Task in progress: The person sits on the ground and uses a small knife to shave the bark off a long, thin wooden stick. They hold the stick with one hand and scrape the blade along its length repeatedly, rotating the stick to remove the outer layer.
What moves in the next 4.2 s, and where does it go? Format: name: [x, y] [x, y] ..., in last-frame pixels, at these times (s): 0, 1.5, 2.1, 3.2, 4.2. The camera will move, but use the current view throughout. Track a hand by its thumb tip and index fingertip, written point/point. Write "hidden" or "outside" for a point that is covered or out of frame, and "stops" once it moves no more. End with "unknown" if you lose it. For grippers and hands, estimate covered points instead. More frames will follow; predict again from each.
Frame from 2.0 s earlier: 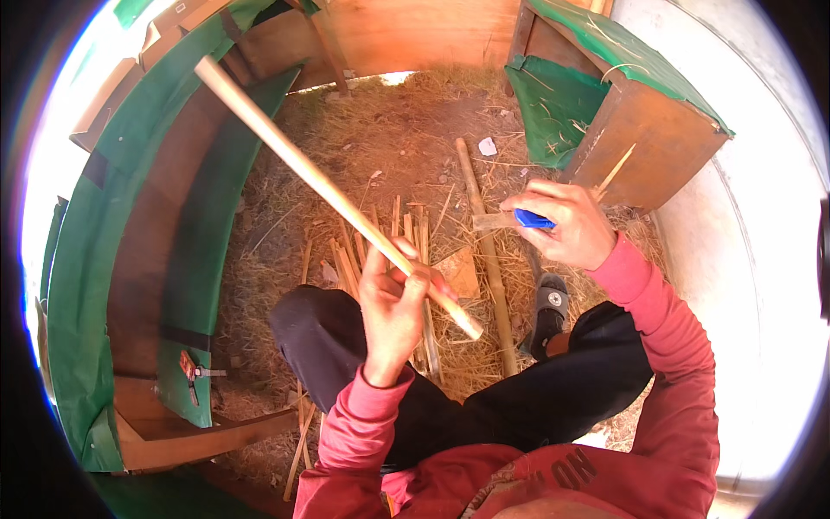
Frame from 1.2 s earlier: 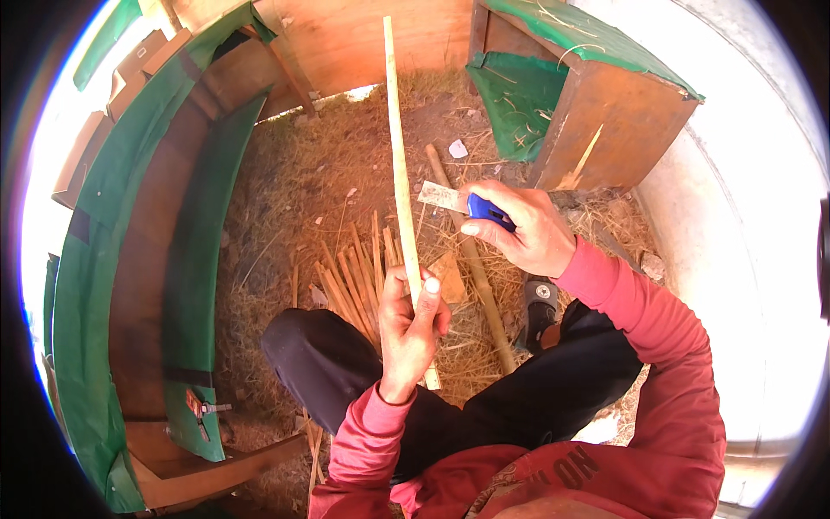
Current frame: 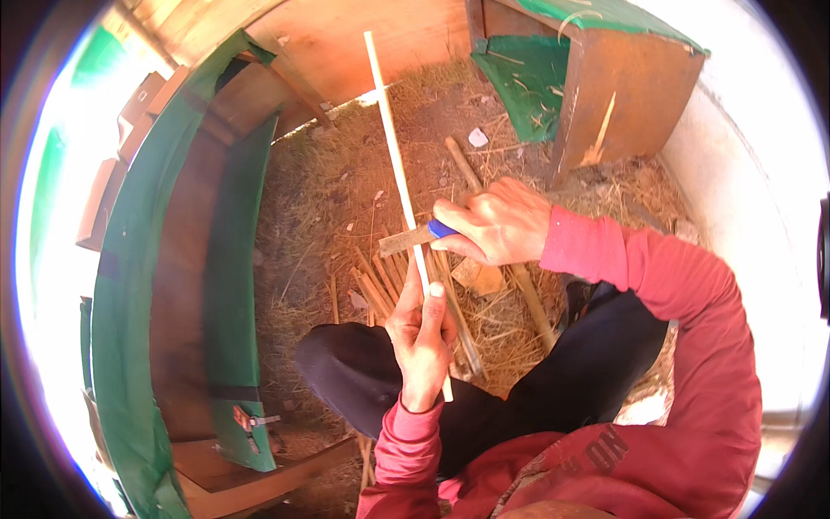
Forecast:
long pale bamboo stick: [410, 221] [441, 255] [431, 262] [435, 246] [452, 243]
blue-handled utility knife: [438, 228] [467, 238] [465, 193] [465, 218] [474, 215]
left hand: [435, 285]/[415, 249] [452, 302]/[476, 296] [443, 312]/[462, 307] [440, 313]/[476, 308] [461, 329]/[488, 330]
right hand: [445, 248]/[456, 218] [464, 255]/[468, 220] [461, 214]/[475, 196] [458, 243]/[478, 215] [474, 231]/[493, 213]

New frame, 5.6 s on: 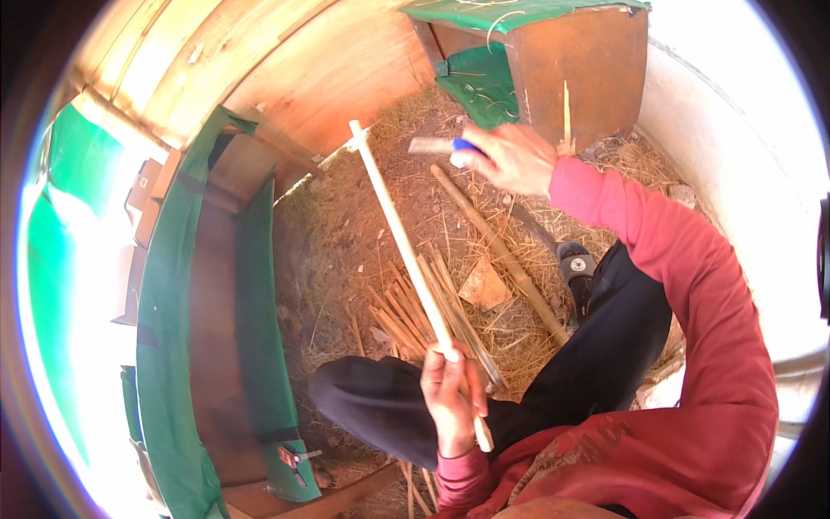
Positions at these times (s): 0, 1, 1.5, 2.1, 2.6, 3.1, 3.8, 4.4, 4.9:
long pale bamboo stick: [419, 283] [421, 286] [395, 326] [383, 308] [388, 309] [404, 294] [404, 296] [408, 294] [378, 322]
blue-handled utility knife: [463, 147] [440, 257] [457, 114] [396, 281] [429, 145] [411, 262] [417, 159] [411, 242] [431, 183]
left hand: [449, 350]/[465, 349] [448, 352]/[468, 335] [419, 370]/[439, 350] [399, 361]/[427, 347] [406, 360]/[427, 342] [418, 353]/[443, 336] [421, 360]/[444, 344] [429, 350]/[429, 328] [397, 388]/[428, 380]
right hand: [460, 156]/[473, 152] [443, 273]/[452, 243] [451, 119]/[470, 120] [400, 298]/[405, 269] [421, 157]/[440, 150] [416, 276]/[427, 246] [416, 179]/[435, 166] [412, 251]/[423, 221] [428, 201]/[444, 190]

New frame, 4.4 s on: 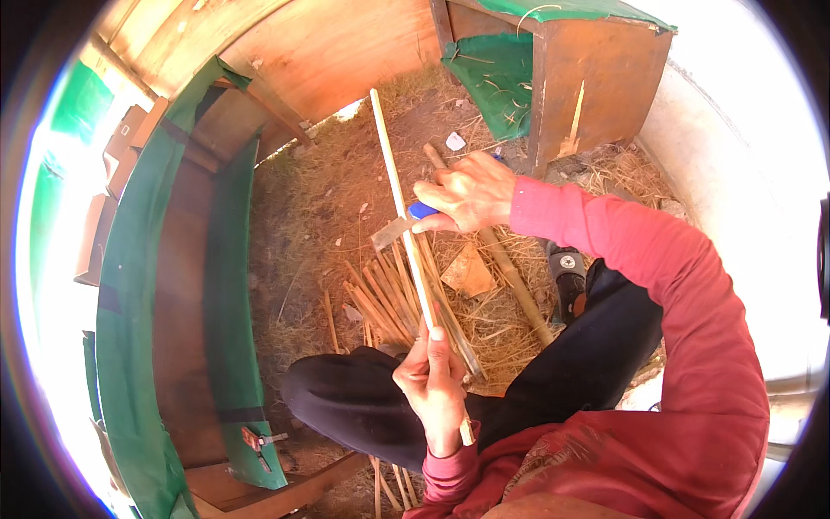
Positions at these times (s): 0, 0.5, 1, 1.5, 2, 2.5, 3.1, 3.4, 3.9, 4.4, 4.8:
long pale bamboo stick: [416, 266] [377, 295] [406, 283] [412, 236] [456, 265] [384, 270] [377, 286] [385, 280] [406, 274] [369, 280] [419, 283]
blue-handled utility knife: [421, 210] [464, 146] [434, 244] [443, 224] [462, 80] [401, 248] [430, 120] [403, 247] [467, 85] [383, 244] [427, 110]
left hand: [435, 331]/[434, 307] [393, 372]/[428, 365] [413, 356]/[451, 361] [441, 300]/[455, 331] [463, 351]/[475, 380] [411, 339]/[437, 368] [399, 353]/[432, 380] [396, 356]/[436, 384] [413, 389]/[460, 408] [386, 351]/[428, 372] [422, 355]/[458, 387]
right hand: [422, 220]/[438, 189] [461, 164]/[475, 157] [444, 259]/[448, 235] [455, 240]/[458, 211] [454, 115]/[478, 110] [411, 262]/[423, 230] [428, 134]/[452, 133] [412, 262]/[426, 230] [454, 85]/[478, 92] [393, 260]/[409, 229] [419, 118]/[449, 118]

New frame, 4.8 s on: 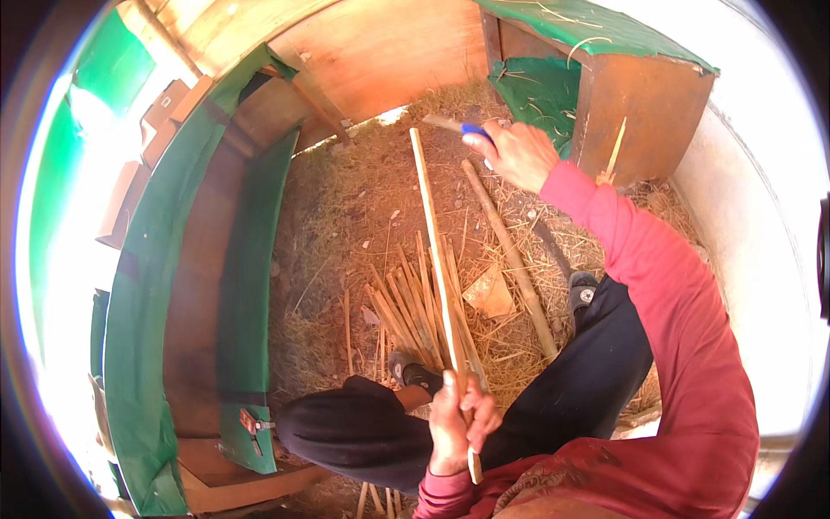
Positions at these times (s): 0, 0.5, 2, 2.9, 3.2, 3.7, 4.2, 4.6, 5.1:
long pale bamboo stick: [444, 301] [412, 299] [447, 297] [465, 292] [438, 291] [409, 256] [397, 271] [398, 275] [373, 261]
blue-handled utility knife: [472, 132] [421, 271] [438, 151] [475, 111] [485, 120] [444, 282] [432, 265] [468, 122] [400, 251]
left hand: [437, 370]/[465, 406] [423, 367]/[448, 405] [478, 378]/[485, 406] [473, 378]/[485, 392] [460, 369]/[481, 361] [429, 342]/[452, 332] [423, 322]/[433, 327] [405, 339]/[420, 349] [374, 298]/[402, 317]
right hand: [464, 140]/[492, 143] [429, 290]/[451, 259] [448, 172]/[477, 162] [472, 137]/[487, 130] [481, 135]/[495, 128] [459, 302]/[453, 266] [434, 281]/[437, 246] [457, 144]/[475, 143] [401, 261]/[413, 235]

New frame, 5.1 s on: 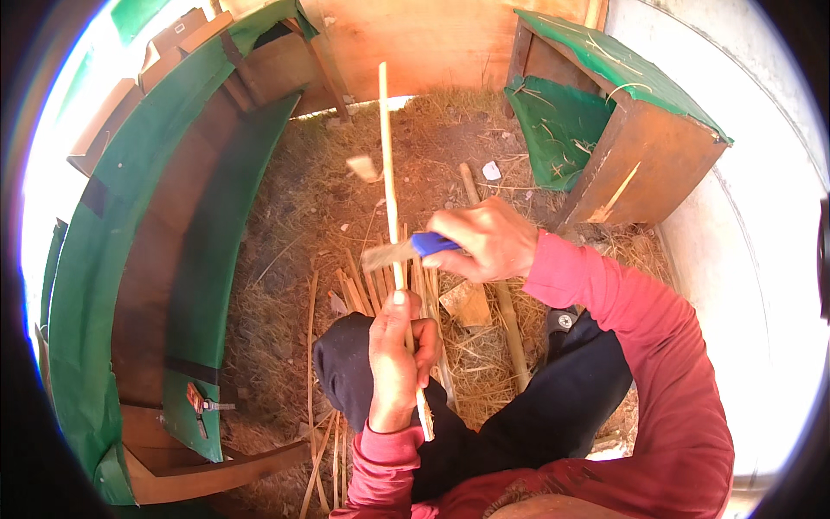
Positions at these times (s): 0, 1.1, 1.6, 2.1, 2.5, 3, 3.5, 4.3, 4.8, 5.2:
long pale bamboo stick: [396, 249] [421, 331] [385, 234] [404, 247] [399, 272] [422, 235] [431, 236] [416, 251] [429, 249] [429, 266]
blue-handled utility knife: [428, 244] [584, 145] [448, 217] [425, 236] [551, 132] [499, 222] [457, 238] [448, 267] [514, 132] [455, 239]
left hand: [390, 291]/[417, 318] [402, 403]/[414, 428] [379, 291]/[417, 308] [399, 289]/[428, 309] [393, 326]/[433, 349] [409, 295]/[448, 307] [421, 292]/[446, 305] [411, 299]/[435, 322] [426, 319]/[443, 342] [428, 329]/[451, 344]
right hand: [429, 255]/[443, 229] [571, 139]/[580, 144] [449, 236]/[461, 214] [429, 251]/[444, 224] [541, 129]/[552, 136] [498, 241]/[501, 219] [467, 262]/[466, 229] [459, 284]/[463, 251] [504, 147]/[522, 149] [470, 251]/[479, 229]

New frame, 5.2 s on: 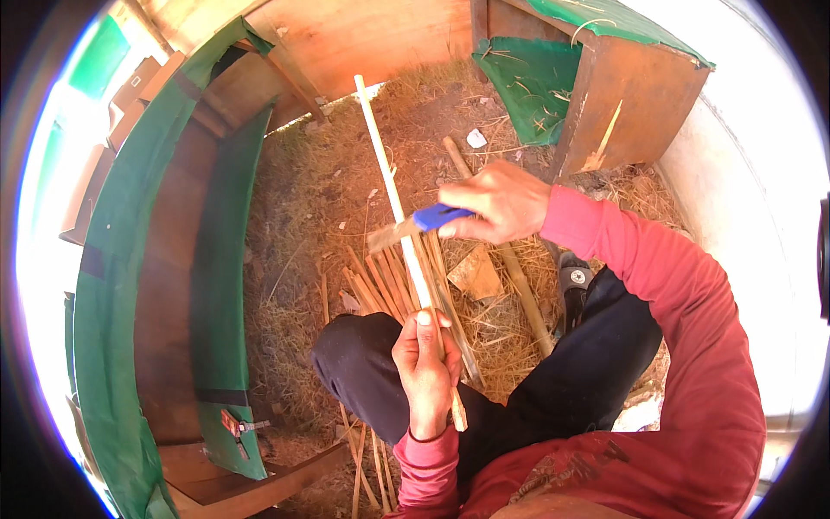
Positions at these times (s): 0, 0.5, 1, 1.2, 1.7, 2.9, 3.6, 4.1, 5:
long pale bamboo stick: [409, 250] [438, 259] [416, 264] [444, 255] [412, 277] [398, 284] [421, 288] [414, 279] [416, 283]
blue-handled utility knife: [431, 218] [463, 108] [422, 195] [497, 83] [446, 170] [451, 170] [494, 101] [438, 244] [438, 239]
left hand: [420, 314]/[447, 325] [437, 326]/[461, 342] [428, 327]/[451, 340] [445, 332]/[464, 348] [416, 335]/[445, 349] [397, 330]/[427, 369] [447, 355]/[461, 387] [437, 344]/[454, 368] [445, 352]/[459, 373]
right hand: [447, 227]/[455, 202] [461, 129]/[484, 121] [443, 204]/[457, 179] [483, 108]/[505, 107] [454, 184]/[469, 169] [462, 192]/[478, 175] [493, 116]/[514, 115] [454, 261]/[460, 230] [455, 254]/[459, 224]

